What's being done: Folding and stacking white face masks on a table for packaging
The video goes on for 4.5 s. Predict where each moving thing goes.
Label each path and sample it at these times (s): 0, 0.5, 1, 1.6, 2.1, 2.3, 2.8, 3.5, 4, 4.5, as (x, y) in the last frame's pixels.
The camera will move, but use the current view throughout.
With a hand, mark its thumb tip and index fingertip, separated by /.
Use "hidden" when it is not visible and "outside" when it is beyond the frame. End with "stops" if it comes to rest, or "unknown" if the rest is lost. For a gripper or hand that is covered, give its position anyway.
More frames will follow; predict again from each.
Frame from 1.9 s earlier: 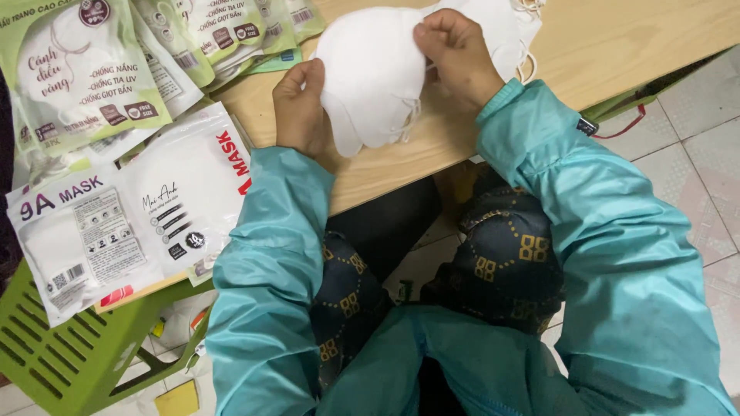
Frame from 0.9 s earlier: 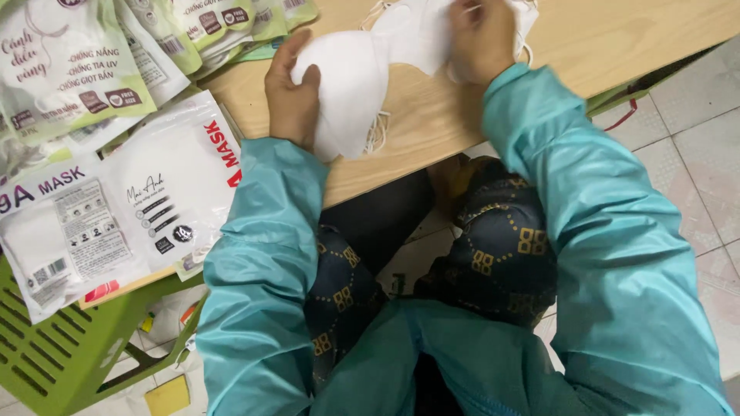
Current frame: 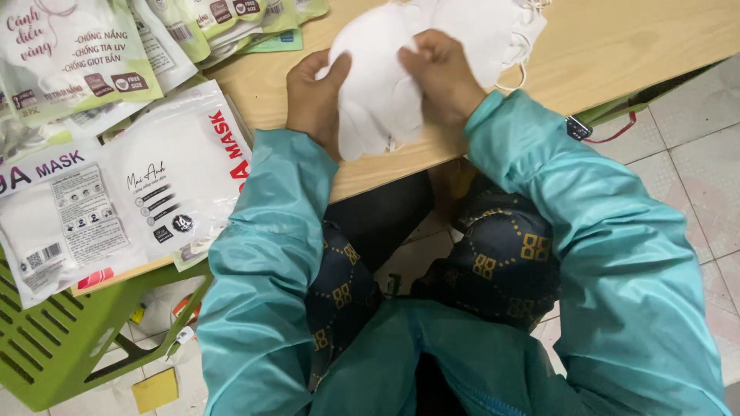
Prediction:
stack of white face masks: (372, 86) (362, 89) (361, 90) (359, 82) (358, 85) (356, 84) (353, 80) (348, 77) (344, 75) (342, 75)
white face mask: (486, 32) (473, 32) (468, 25) hidden hidden hidden hidden hidden hidden hidden
white face mask: hidden hidden hidden (493, 25) (466, 33) (444, 27) hidden hidden hidden hidden
white face mask: (425, 14) (425, 14) (425, 14) (425, 14) (425, 14) (425, 14) (425, 14) (415, 32) (412, 22) (419, 90)
left hand: (344, 53)/(345, 54) (335, 65)/(335, 47) (334, 62)/(337, 54) (330, 64)/(318, 35) (326, 64)/(326, 44) (323, 49)/(323, 42) (322, 56)/(307, 28) (311, 53)/(314, 39) (307, 52)/(312, 38) (314, 54)/(320, 42)
right hand: (402, 48)/(413, 56) (485, 31)/(516, 9) outside/(531, 4) (442, 35)/(442, 33) (492, 31)/(501, 26) (472, 8)/(485, 13) (419, 63)/(421, 58) (444, 68)/(437, 48) (470, 19)/(467, 9) (458, 19)/(451, 20)

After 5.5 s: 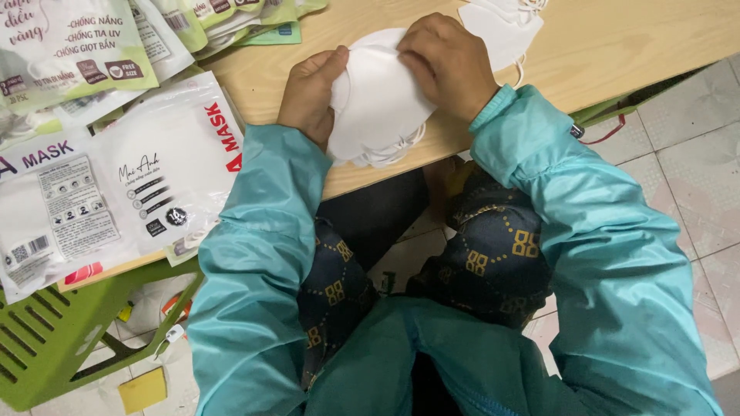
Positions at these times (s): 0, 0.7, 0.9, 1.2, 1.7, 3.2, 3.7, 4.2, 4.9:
stack of white face masks: (377, 98) (367, 82) (373, 90) (366, 95) (366, 97) (362, 80) (362, 95) (338, 109) (303, 51)
white face mask: (499, 31) (499, 31) (499, 31) (499, 23) (479, 24) hidden hidden hidden hidden
white face mask: hidden hidden hidden hidden hidden (418, 81) (365, 89) hidden hidden
left hand: (345, 49)/(353, 59) (315, 42)/(322, 64) (331, 35)/(340, 64) (339, 57)/(338, 59) (336, 64)/(331, 40) (333, 51)/(335, 41) (336, 57)/(330, 48) (315, 65)/(313, 50) (316, 62)/(303, 37)
right hand: (403, 53)/(401, 49) (420, 30)/(427, 28) (412, 43)/(417, 42) (443, 67)/(464, 47) (460, 66)/(456, 53) (442, 34)/(432, 14) (384, 55)/(374, 11) (360, 80)/(353, 50) (326, 89)/(331, 57)

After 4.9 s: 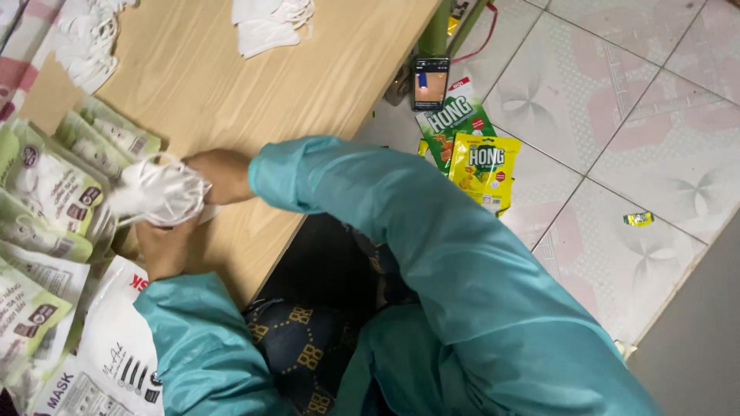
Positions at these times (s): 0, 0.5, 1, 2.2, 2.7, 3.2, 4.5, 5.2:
stack of white face masks: (160, 193) (156, 200) (145, 196) (191, 179) (205, 179) (197, 172) (175, 179) (172, 178)
left hand: (177, 191)/(161, 177) (185, 204)/(150, 190) (160, 208)/(82, 207) (172, 213)/(168, 200) (183, 208)/(185, 204) (172, 203)/(167, 195) (182, 199)/(168, 181) (176, 198)/(174, 180)
right hand: (195, 206)/(181, 181) (197, 209)/(184, 170) (194, 217)/(164, 165) (207, 177)/(202, 153) (216, 179)/(207, 150) (214, 177)/(203, 147) (197, 187)/(183, 176) (198, 187)/(179, 178)

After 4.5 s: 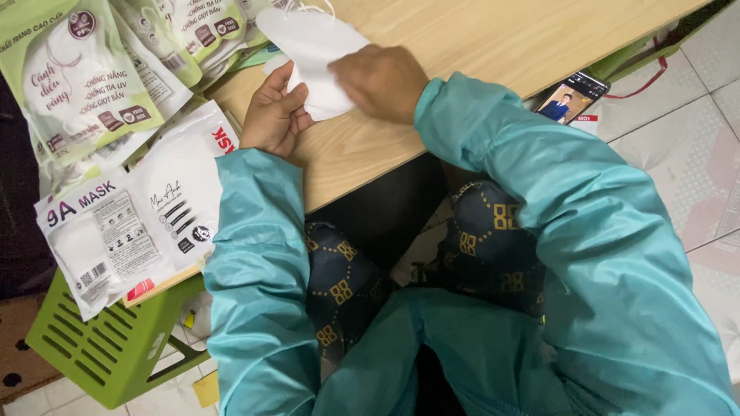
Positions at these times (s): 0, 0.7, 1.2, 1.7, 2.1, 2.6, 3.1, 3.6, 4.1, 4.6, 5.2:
stack of white face masks: (314, 64) (314, 62) (336, 76) (337, 75) (315, 61) (334, 89) (308, 79) (336, 60) (316, 55) (278, 71) (280, 72)
left hand: (305, 87)/(297, 62) (303, 82)/(308, 65) (305, 87)/(312, 82) (306, 86)/(311, 82) (293, 65)/(313, 76) (280, 61)/(307, 86) (310, 86)/(297, 60) (342, 100)/(268, 31) (329, 78)/(246, 20) (295, 80)/(222, 38) (321, 103)/(287, 65)

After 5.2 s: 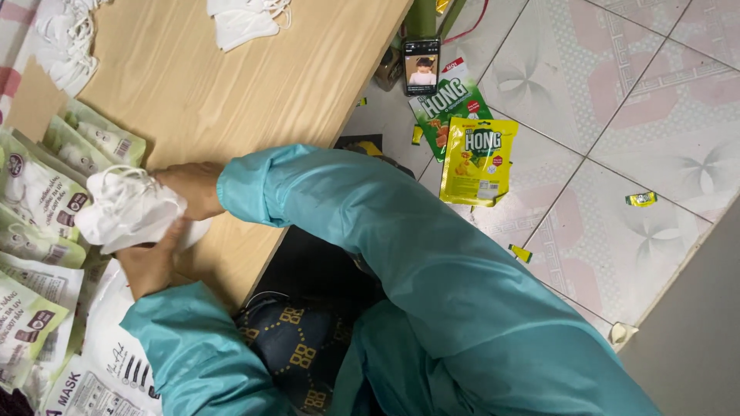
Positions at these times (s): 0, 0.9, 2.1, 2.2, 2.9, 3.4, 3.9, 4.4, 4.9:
stack of white face masks: (135, 211) (126, 219) (103, 235) (102, 235) (87, 240) (96, 245) (87, 248) (89, 246) (93, 243)
left hand: (182, 216)/(137, 202) (185, 257)/(147, 246) (106, 232)/(75, 227) (116, 229)/(93, 224) (134, 238)/(125, 231) (82, 232)/(111, 217) (57, 249)/(103, 216) (59, 245)/(97, 217) (54, 247)/(93, 216)
right hand: (169, 221)/(147, 189) (182, 224)/(152, 192) (153, 220)/(133, 196) (155, 219)/(132, 196) (100, 241)/(72, 203) (123, 226)/(127, 226) (112, 251)/(112, 232) (120, 244)/(117, 225) (140, 228)/(72, 189)

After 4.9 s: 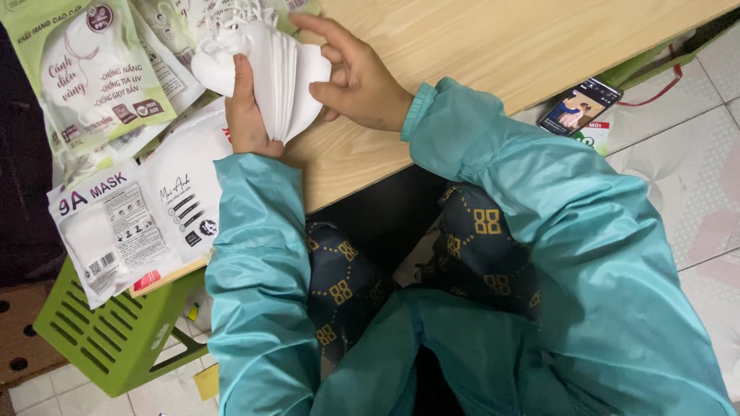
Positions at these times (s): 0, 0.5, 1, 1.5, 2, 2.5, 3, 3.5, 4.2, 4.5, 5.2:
left hand: (238, 55)/(262, 49) (240, 55)/(259, 48) (237, 57)/(261, 47) (237, 56)/(270, 47) (237, 56)/(263, 46) (238, 56)/(254, 47) (238, 56)/(256, 44) (238, 55)/(258, 46) (243, 59)/(248, 45) stops
right hand: (314, 89)/(295, 13) (298, 100)/(298, 84) (303, 94)/(293, 80) (307, 90)/(300, 36) (301, 84)/(298, 72) (312, 85)/(303, 4) (304, 81)/(296, 65) (304, 80)/(297, 64) (302, 87)/(298, 69) stops

